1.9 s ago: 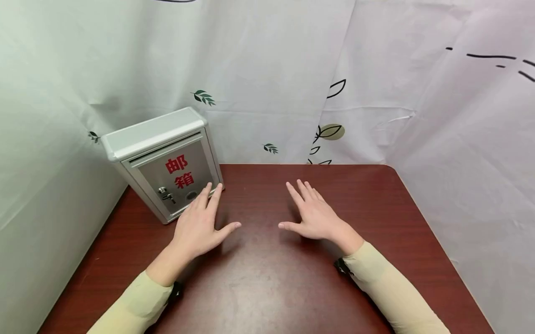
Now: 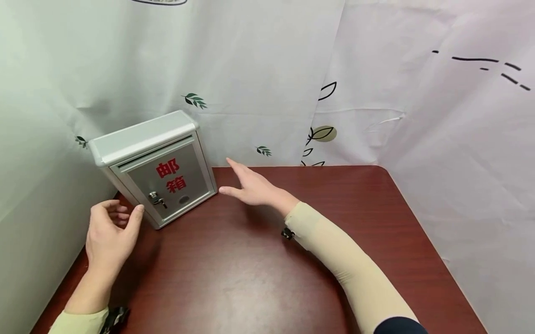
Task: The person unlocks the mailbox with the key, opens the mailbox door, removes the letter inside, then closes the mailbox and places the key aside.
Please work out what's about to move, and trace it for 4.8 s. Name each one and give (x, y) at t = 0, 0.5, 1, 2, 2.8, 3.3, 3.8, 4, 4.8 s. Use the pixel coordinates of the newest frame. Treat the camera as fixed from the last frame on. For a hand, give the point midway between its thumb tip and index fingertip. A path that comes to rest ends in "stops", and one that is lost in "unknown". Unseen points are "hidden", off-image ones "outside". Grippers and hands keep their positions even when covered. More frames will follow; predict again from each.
silver metal mailbox: (157, 171) (157, 171) (157, 171) (158, 170) (159, 171) (162, 172) (172, 172) (178, 171) (202, 169)
bunch of black-headed keys: (158, 201) (158, 201) (158, 201) (158, 201) (157, 202) (158, 202) (167, 202) (171, 201) (188, 198)
left hand: (121, 205) (118, 199) (121, 197) (120, 197) (122, 195) (124, 194) (137, 192) (143, 191) (164, 187)
right hand: (218, 174) (211, 161) (203, 158) (201, 158) (202, 162) (207, 165) (217, 168) (222, 168) (242, 171)

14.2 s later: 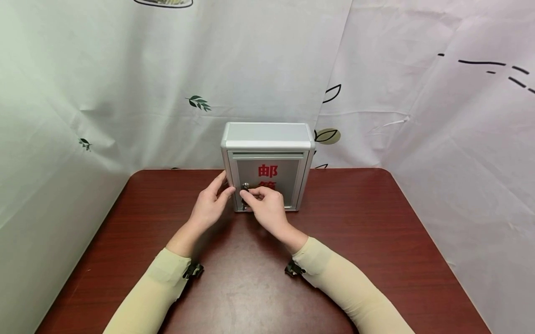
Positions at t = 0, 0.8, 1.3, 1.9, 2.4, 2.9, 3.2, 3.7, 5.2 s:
bunch of black-headed keys: (244, 197) (242, 199) (241, 200) (241, 200) (242, 203) (245, 211) (248, 216) (255, 224) (283, 242)
right hand: (238, 193) (237, 193) (237, 193) (237, 194) (237, 197) (240, 205) (243, 211) (249, 220) (277, 237)

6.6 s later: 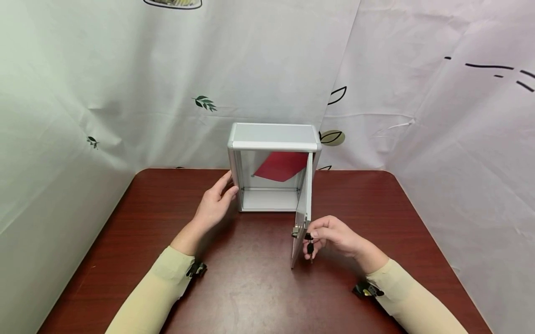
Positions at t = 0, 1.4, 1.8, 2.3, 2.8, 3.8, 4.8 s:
bunch of black-headed keys: (310, 246) (320, 246) stops
left hand: (231, 179) (231, 179) (231, 179) (227, 175) (215, 167) (237, 179) (258, 173)
right hand: (307, 244) (316, 242) stops

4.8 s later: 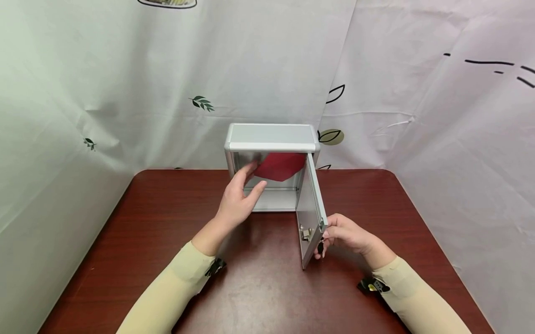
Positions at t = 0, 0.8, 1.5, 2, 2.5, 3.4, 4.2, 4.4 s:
red envelope: (280, 166) (280, 166) (283, 166) (282, 166) (280, 170) (270, 183) (249, 193) (242, 194)
left hand: (256, 173) (267, 161) (273, 165) (270, 166) (267, 168) (256, 183) (234, 191) (228, 194)

